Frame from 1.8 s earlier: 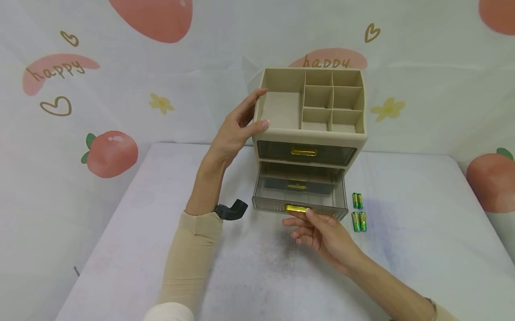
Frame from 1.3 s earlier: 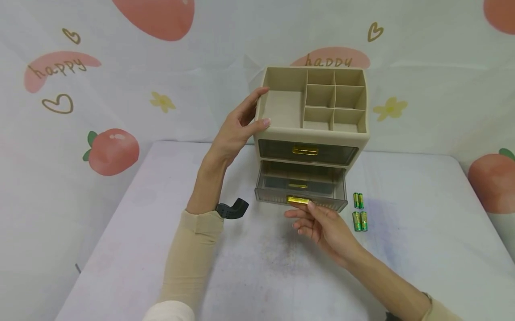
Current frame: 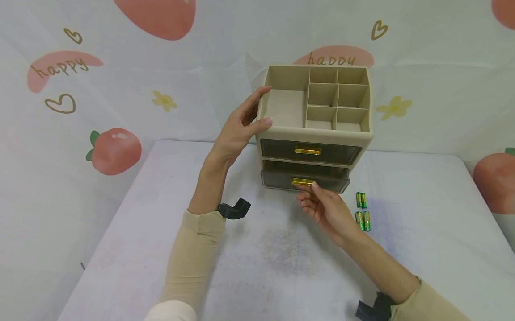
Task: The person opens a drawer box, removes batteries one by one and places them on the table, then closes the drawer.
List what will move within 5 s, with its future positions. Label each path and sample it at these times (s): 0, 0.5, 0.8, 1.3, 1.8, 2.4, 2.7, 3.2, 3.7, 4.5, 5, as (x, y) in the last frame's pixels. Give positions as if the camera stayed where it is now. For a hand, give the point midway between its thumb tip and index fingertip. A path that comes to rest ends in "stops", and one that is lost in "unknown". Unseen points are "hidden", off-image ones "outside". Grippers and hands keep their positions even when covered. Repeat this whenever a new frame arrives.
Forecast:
translucent gray drawer with gold handle: (304, 182) (305, 175) stops
translucent gray drawer with gold handle: (299, 185) (299, 185) (299, 185) (299, 185) (299, 185) (299, 185) (299, 184) (300, 184) (299, 187) (300, 198) (300, 205)
right hand: (302, 186) (303, 180) (303, 176) (304, 173) (305, 181) (301, 190) (300, 189) (301, 188) (301, 190) (301, 203) (301, 211)

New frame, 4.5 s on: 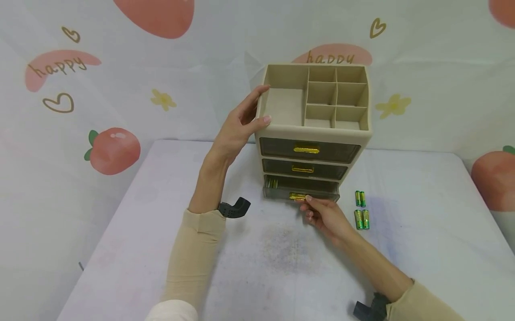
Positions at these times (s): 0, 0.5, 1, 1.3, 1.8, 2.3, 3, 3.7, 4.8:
translucent gray drawer with gold handle: (299, 196) (299, 203) (299, 211) (298, 214) (299, 223) stops
right hand: (300, 201) (301, 209) (299, 218) (299, 222) (298, 231) (298, 231) (293, 242) (289, 235) (286, 210)

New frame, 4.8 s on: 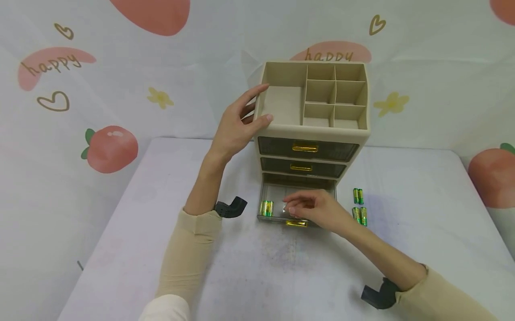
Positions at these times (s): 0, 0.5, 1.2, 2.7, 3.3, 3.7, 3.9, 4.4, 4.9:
green and gold battery: (270, 208) (270, 208) (270, 208) (270, 208) (272, 202) (271, 202) (272, 202) (273, 199) (277, 196)
right hand: (284, 208) (280, 207) (275, 207) (268, 211) (269, 208) (268, 209) (269, 209) (269, 205) (274, 204)

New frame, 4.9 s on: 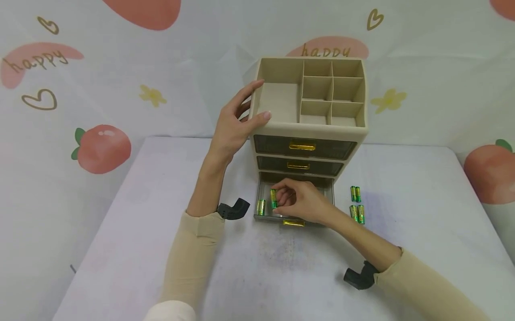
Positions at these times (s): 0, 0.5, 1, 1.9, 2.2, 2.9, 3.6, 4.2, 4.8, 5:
green and gold battery: (274, 199) (285, 203) (302, 210) (332, 218) (342, 220) (352, 229) (358, 234) (359, 239) stops
right hand: (271, 203) (283, 208) (301, 215) (331, 223) (341, 225) (352, 233) (358, 239) stops

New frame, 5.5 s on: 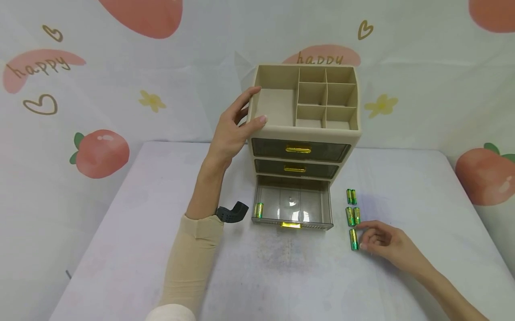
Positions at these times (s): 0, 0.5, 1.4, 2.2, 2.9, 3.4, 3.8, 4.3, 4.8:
right hand: (360, 239) (355, 234) (330, 224) (306, 211) (287, 207) (277, 208) (270, 208) (264, 209) (261, 211)

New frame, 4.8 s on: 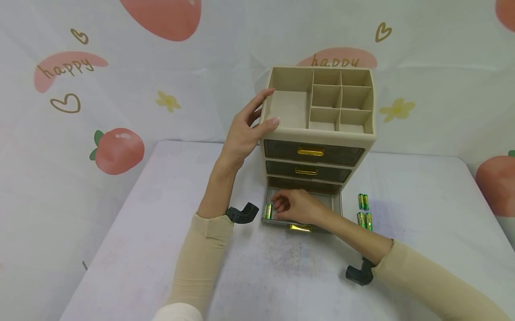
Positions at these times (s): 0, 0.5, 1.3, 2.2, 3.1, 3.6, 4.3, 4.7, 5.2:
green and gold battery: (269, 211) (269, 211) (268, 210) (269, 209) (274, 207) (278, 203) (288, 207) (298, 207) (312, 209)
right hand: (271, 212) (269, 214) (267, 213) (267, 212) (270, 209) (276, 206) (286, 209) (298, 210) (311, 212)

